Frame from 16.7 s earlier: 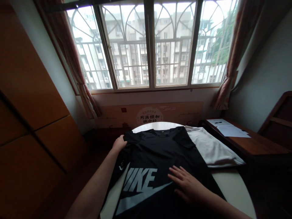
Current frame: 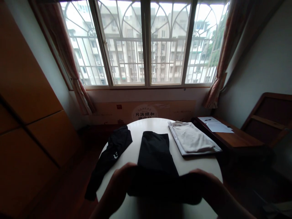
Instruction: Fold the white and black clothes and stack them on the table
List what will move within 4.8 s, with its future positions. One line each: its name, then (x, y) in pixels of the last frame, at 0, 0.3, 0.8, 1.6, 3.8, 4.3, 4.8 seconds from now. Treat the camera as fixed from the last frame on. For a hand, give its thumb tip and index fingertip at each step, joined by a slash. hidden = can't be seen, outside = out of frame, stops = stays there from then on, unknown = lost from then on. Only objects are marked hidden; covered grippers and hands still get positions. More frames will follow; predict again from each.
black Nike T-shirt: (159, 169) (157, 155) (157, 152) stops
left hand: (132, 170)/(138, 172) (145, 132)/(145, 135) (145, 130)/(145, 130) (156, 170)/(160, 156) unknown
right hand: (192, 183)/(185, 177) (167, 133)/(166, 133) unknown

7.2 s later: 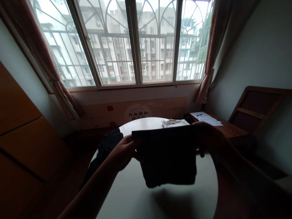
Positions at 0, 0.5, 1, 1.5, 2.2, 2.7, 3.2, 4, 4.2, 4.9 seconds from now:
black Nike T-shirt: (168, 155) (179, 113) (184, 129) (185, 131) (187, 134) stops
black garment with white print: (103, 153) (103, 153) (103, 153) (103, 153) (109, 152) (112, 158) (136, 176) (141, 161) stops
left hand: (144, 138)/(147, 139) (169, 100)/(168, 99) (180, 141)/(184, 139) (182, 145)/(186, 143) (118, 150)/(114, 143) (125, 161)/(122, 155) (139, 164)/(140, 164) (131, 143)/(130, 145) (133, 148)/(133, 148) (128, 148)/(129, 150)
right hand: (193, 131)/(189, 127) (197, 96)/(196, 93) (204, 131)/(201, 130) (207, 138)/(202, 137) (181, 149)/(173, 144) (154, 164)/(148, 158) (150, 166)/(148, 153) (169, 140)/(169, 139) (165, 143)/(165, 139) (158, 152)/(162, 157)

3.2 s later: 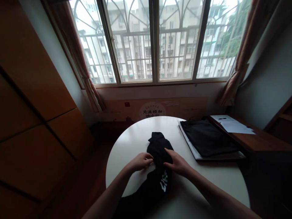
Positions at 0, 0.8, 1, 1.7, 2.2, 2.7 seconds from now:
black garment with white print: (157, 172) (166, 151) (165, 151) (163, 152) (162, 155) (161, 151)
left hand: (154, 160)/(155, 160) (147, 138)/(146, 140) (149, 143)/(149, 143) (144, 142)/(144, 144) (147, 149)/(146, 147) (144, 146)/(143, 146)
right hand: (165, 164)/(163, 150) (187, 141)/(187, 140) (182, 144)/(182, 139) (174, 151)/(178, 157) (175, 155)/(172, 142) (171, 154)/(169, 148)

